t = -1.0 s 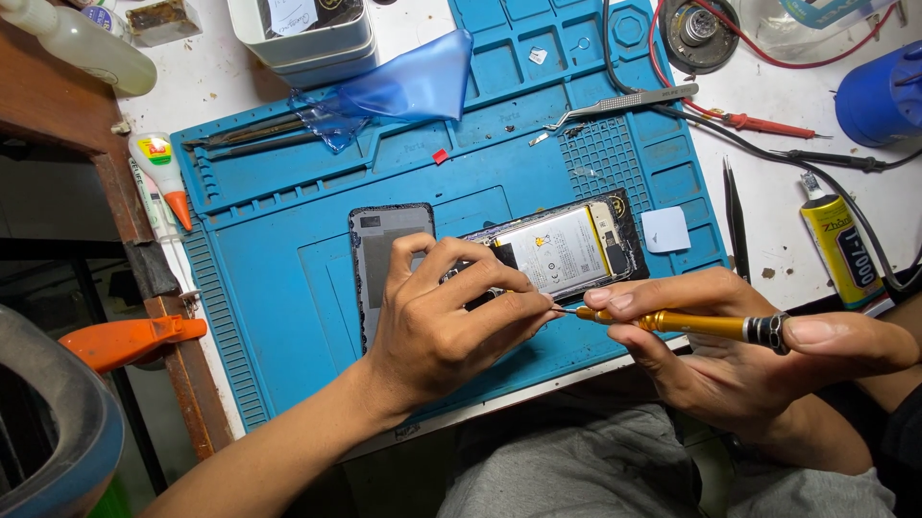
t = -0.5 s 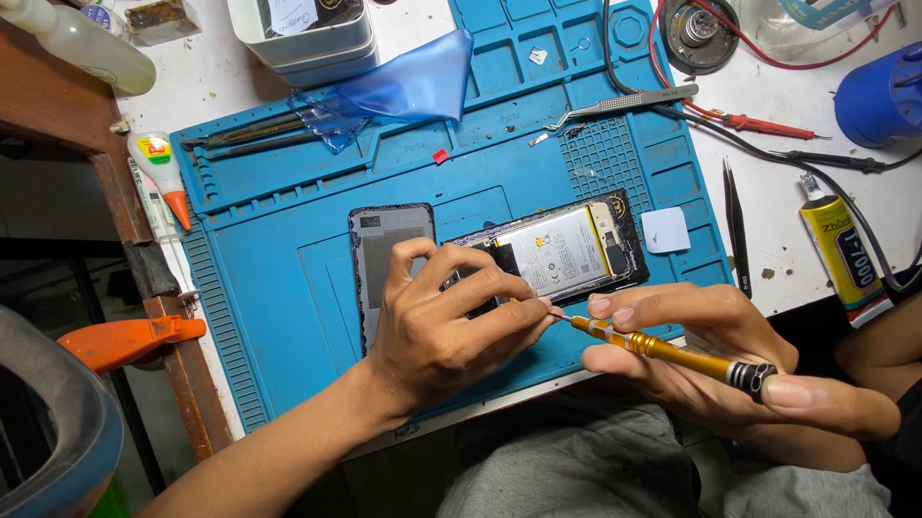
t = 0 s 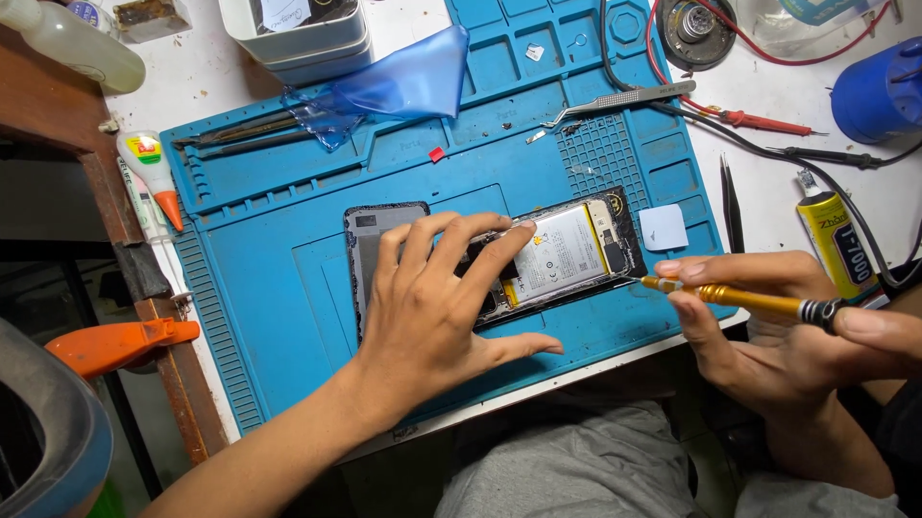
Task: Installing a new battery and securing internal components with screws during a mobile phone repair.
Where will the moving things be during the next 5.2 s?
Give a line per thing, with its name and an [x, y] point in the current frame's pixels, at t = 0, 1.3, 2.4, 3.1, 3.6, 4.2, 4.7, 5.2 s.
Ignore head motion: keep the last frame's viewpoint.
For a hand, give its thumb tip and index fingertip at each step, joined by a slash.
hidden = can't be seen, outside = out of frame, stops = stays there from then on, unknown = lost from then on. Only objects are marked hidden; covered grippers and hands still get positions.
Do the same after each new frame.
gold precision screwdriver: [736, 298] [695, 258] [686, 267] [698, 266] [694, 132] [647, 121] [658, 193] [643, 234]
left hand: [564, 352]/[523, 229] [534, 319]/[497, 220] [534, 318]/[497, 221] [533, 319]/[498, 222] [526, 324]/[504, 225] [528, 326]/[504, 226] [520, 262]/[512, 218] [521, 261]/[515, 252]
right hand: [679, 286]/[797, 252] [681, 276]/[773, 254] [662, 279]/[753, 274] [656, 295]/[773, 274] [649, 133]/[767, 128] [612, 133]/[668, 88] [607, 202]/[750, 186] [590, 239]/[729, 236]

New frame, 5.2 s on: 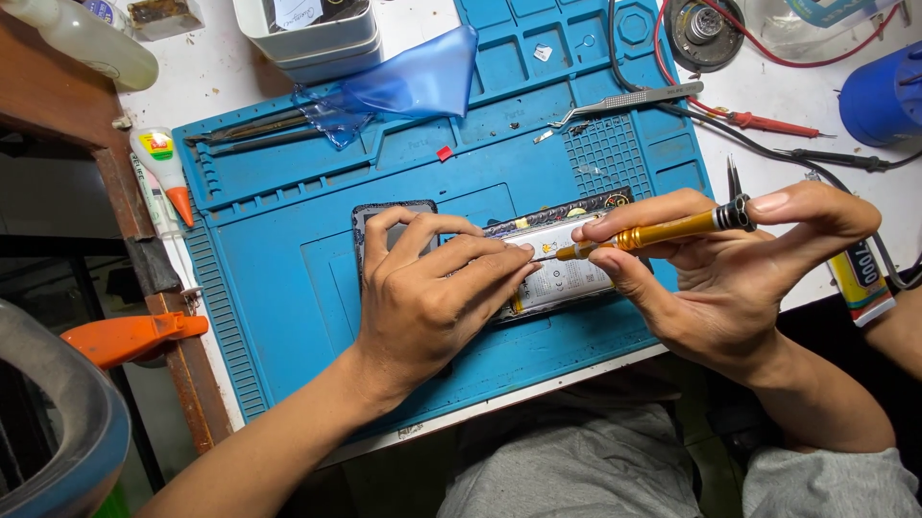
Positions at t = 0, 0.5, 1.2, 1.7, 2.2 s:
gold precision screwdriver: [653, 233] [648, 239] [718, 199] [688, 199] [673, 199]
left hand: [530, 260]/[523, 251] [532, 265]/[525, 256] [543, 329]/[514, 222] stops
right hand: [599, 239]/[739, 235] [600, 249]/[728, 245] [675, 213]/[695, 180] [653, 211]/[752, 199] [637, 217]/[743, 172]

